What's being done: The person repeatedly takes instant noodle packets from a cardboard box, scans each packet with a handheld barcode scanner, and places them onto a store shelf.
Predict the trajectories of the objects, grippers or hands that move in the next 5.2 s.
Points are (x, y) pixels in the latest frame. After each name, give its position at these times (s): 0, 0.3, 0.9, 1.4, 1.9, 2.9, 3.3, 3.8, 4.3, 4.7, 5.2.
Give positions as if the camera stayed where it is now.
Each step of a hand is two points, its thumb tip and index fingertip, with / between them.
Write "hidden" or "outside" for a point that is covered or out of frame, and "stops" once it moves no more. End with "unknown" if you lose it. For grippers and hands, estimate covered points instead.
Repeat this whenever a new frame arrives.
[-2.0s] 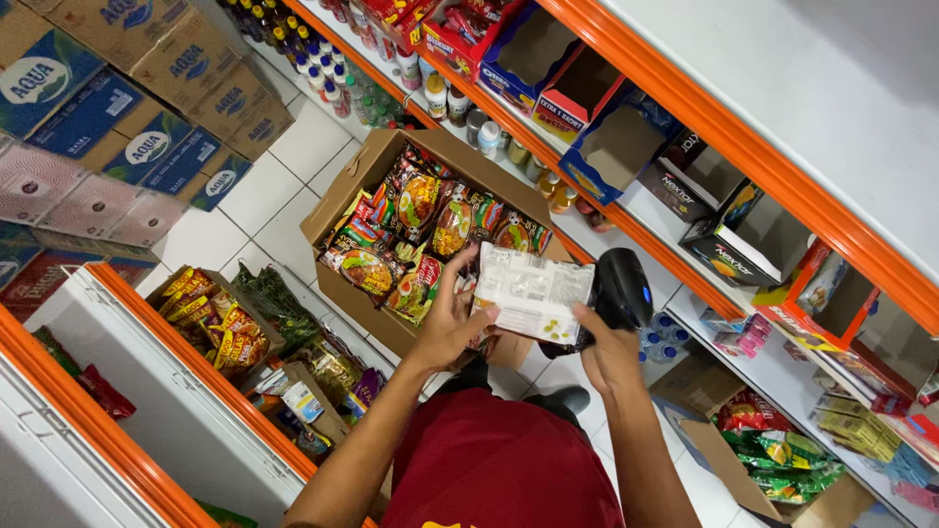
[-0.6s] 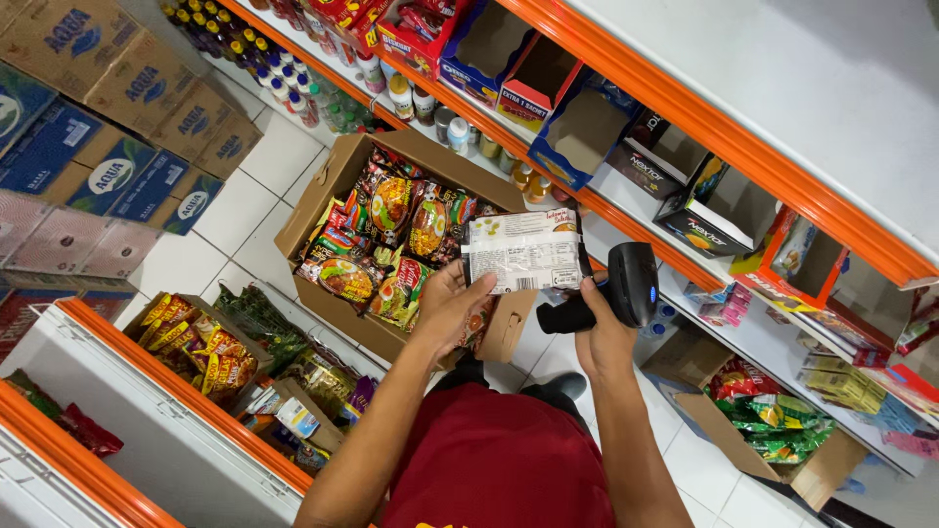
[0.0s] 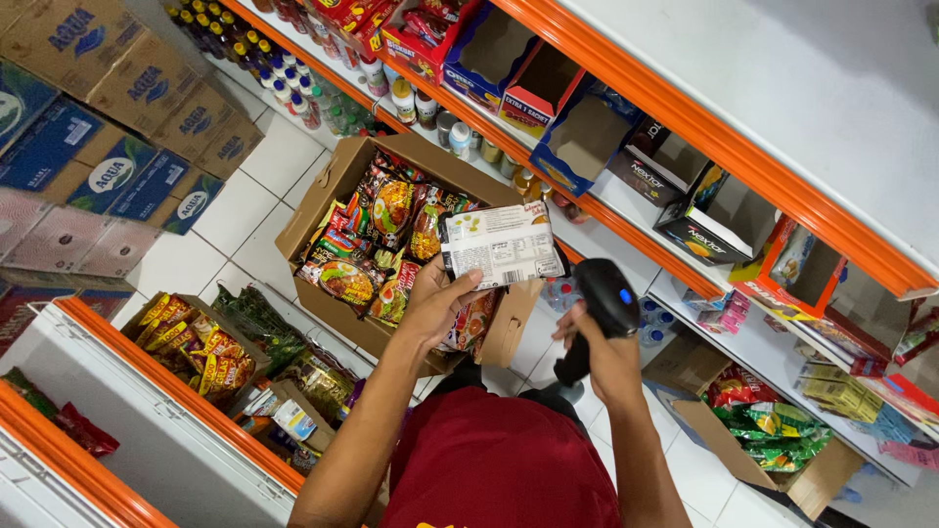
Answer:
black handheld barcode scanner: (605, 301) (563, 325) (626, 349) (823, 440) outside outside outside outside outside outside (649, 350)
dark Indomie noodle packet: (502, 245) (509, 247) (570, 268) (819, 376) outside outside outside hidden hidden hidden hidden
left hand: (477, 275)/(477, 258) (485, 275)/(485, 256) (545, 299)/(546, 276) (771, 428)/(771, 420) outside outside outside outside outside outside (544, 327)/(545, 320)
right hand: (578, 306)/(574, 304) (538, 342)/(540, 336) (585, 360)/(591, 345) (763, 416)/(791, 402) outside outside outside outside outside outside (644, 367)/(660, 331)

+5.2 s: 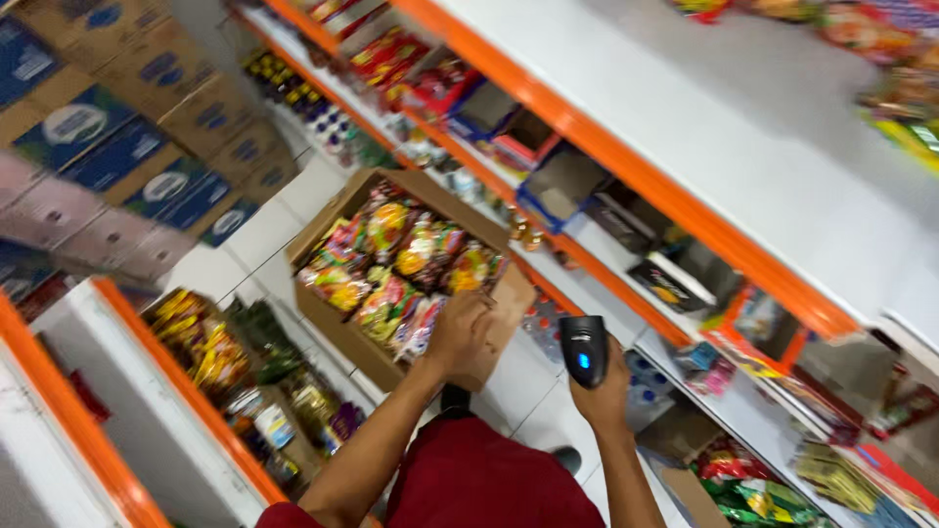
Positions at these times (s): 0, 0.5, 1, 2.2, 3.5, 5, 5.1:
black handheld barcode scanner: (584, 349) (480, 334) (509, 315) (630, 342) (757, 444) outside outside
dark Indomie noodle packet: (424, 249) (424, 249) (427, 274) (549, 285) (710, 358) outside outside
left hand: (491, 317)/(492, 310) (437, 294)/(434, 259) (404, 271)/(419, 287) (516, 312)/(522, 279) (636, 365)/(636, 345) outside outside
right hand: (578, 365)/(594, 331) (478, 349)/(480, 312) (481, 326)/(494, 315) (587, 341)/(609, 333) (715, 436)/(723, 430) outside outside

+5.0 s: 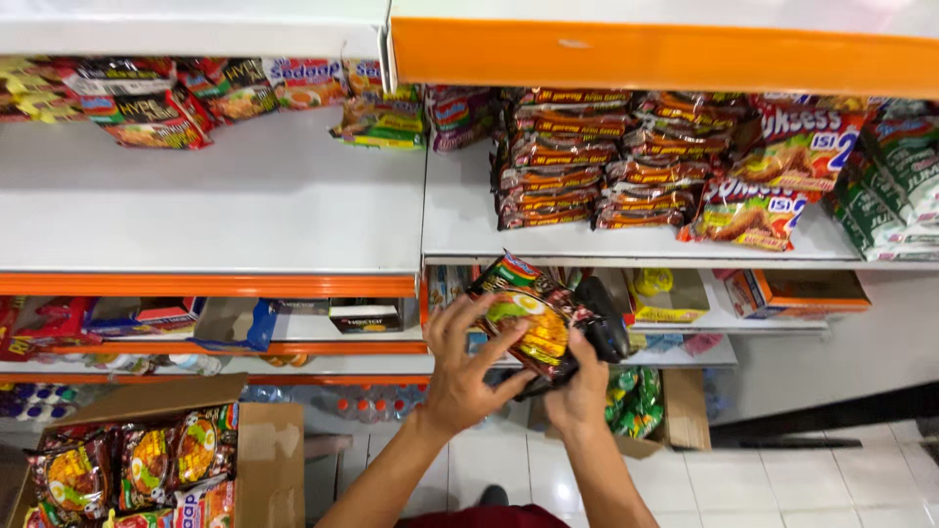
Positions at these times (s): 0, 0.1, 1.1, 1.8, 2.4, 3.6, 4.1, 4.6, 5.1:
black handheld barcode scanner: (602, 323) (608, 314) (646, 216) (598, 204) (580, 218) (262, 499) (264, 503) (335, 396) (398, 393)
dark Indomie noodle packet: (528, 323) (532, 317) (562, 124) (577, 104) hidden hidden hidden hidden hidden
dark Indomie noodle packet: hidden hidden hidden hidden hidden outside (85, 527) (249, 425) (314, 400)
left hand: (527, 374)/(525, 330) (523, 362)/(513, 313) (535, 166)/(515, 118) (564, 86)/(521, 44) (506, 129)/(477, 102) outside outside (224, 456)/(263, 440) (312, 417)/(323, 406)
right hand: (571, 333)/(575, 310) (585, 324)/(576, 302) (597, 228)/(618, 195) (561, 223)/(592, 197) (547, 236)/(583, 209) (273, 498)/(245, 480) (275, 503)/(250, 479) (314, 423)/(322, 402) (369, 420)/(383, 396)

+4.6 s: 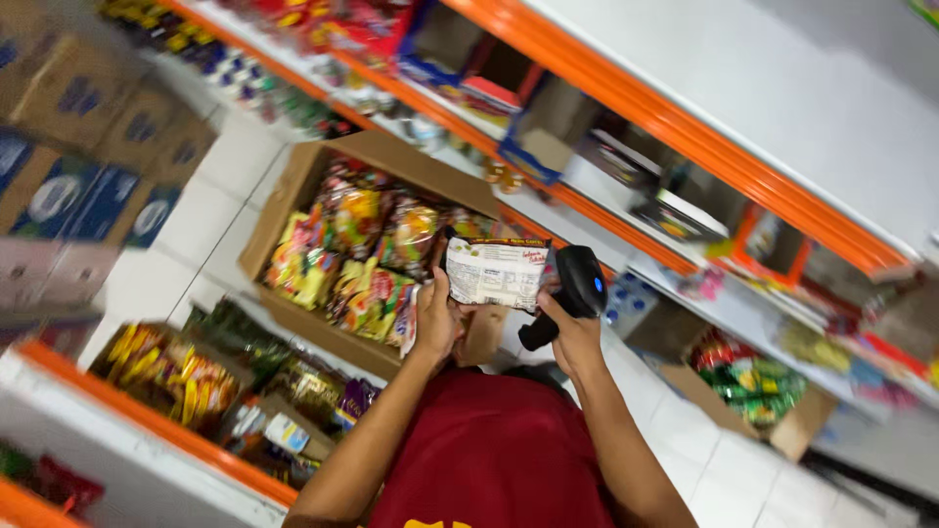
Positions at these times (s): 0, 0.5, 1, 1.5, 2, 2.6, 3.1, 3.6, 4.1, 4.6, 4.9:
black handheld barcode scanner: (577, 285) (646, 321) (732, 368) (825, 451) (901, 523) outside (868, 482) (878, 484) outside outside outside
dark Indomie noodle packet: (496, 273) (578, 291) (674, 318) (790, 387) (894, 450) (917, 436) (918, 399) (925, 400) outside outside outside
left hand: (436, 274)/(469, 275) (552, 296)/(553, 283) (641, 316)/(638, 297) (757, 379)/(753, 351) (859, 437)/(853, 405) (872, 418)/(861, 401) (866, 384)/(856, 384) (874, 392)/(864, 383) outside outside outside
right hand: (543, 298)/(555, 279) (604, 330)/(623, 310) (685, 364)/(709, 357) (782, 433)/(807, 427) (859, 495)/(884, 496) (891, 498)/(901, 495) (837, 480)/(826, 482) (845, 482)/(832, 479) outside outside outside

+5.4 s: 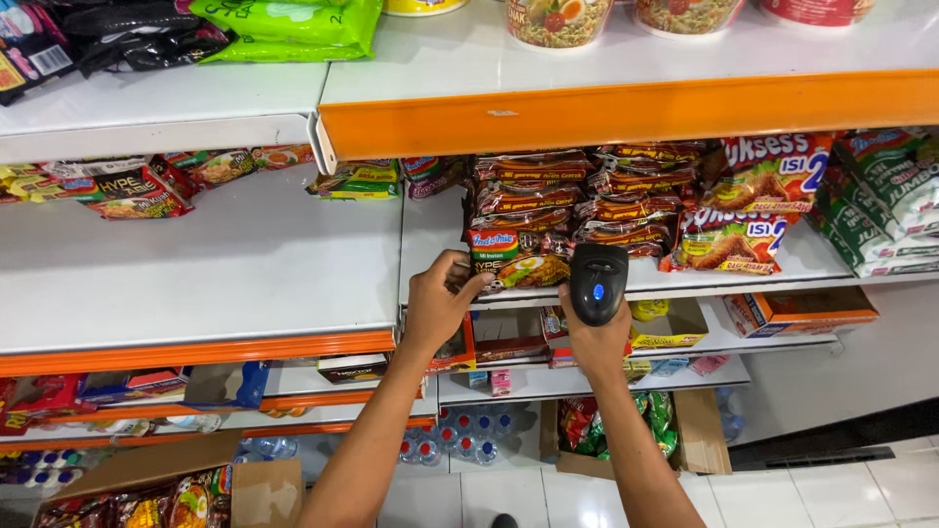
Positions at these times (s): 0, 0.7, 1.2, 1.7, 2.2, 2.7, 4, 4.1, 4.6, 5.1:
black handheld barcode scanner: (597, 283) (604, 288) (441, 422) (277, 498) (290, 466) (288, 460) (318, 471) (321, 470) (284, 496) (373, 469)
dark Indomie noodle packet: (519, 260) (525, 258) (556, 248) stops
dark Indomie noodle packet: (138, 483) (138, 483) (138, 483) (138, 483) outside outside outside outside (137, 524) (238, 501)
left hand: (491, 276)/(475, 270) (499, 287)/(472, 263) (351, 431)/(352, 428) outside (180, 508)/(103, 508) outside outside/(215, 522) outside/(217, 524) outside/(228, 497) (261, 505)/(294, 490)
right hand: (562, 287)/(576, 284) (566, 293)/(583, 286) (412, 437)/(428, 412) (262, 527)/(268, 514) (273, 487)/(280, 470) (269, 482)/(279, 464) (300, 496)/(294, 491) (299, 502)/(301, 488) outside/(258, 506) (344, 500)/(358, 468)

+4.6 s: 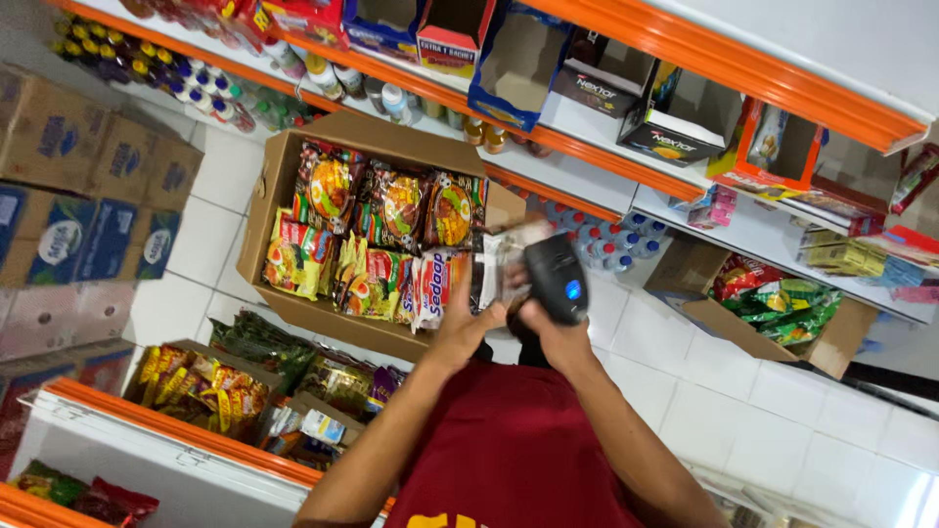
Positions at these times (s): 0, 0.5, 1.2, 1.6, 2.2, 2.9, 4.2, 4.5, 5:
black handheld barcode scanner: (556, 279) (652, 293) (772, 373) (850, 385) (841, 364) outside outside outside outside
dark Indomie noodle packet: (506, 267) (569, 281) (692, 332) (778, 283) (842, 265) outside outside outside outside
left hand: (506, 304)/(482, 249) (521, 273)/(543, 270) (644, 338)/(647, 321) (725, 294)/(717, 280) (793, 278)/(775, 264) outside outside outside outside
right hand: (517, 303)/(521, 274) (609, 308)/(626, 283) (720, 373)/(742, 360) (810, 386)/(799, 386) (812, 377)/(800, 380) outside outside outside outside

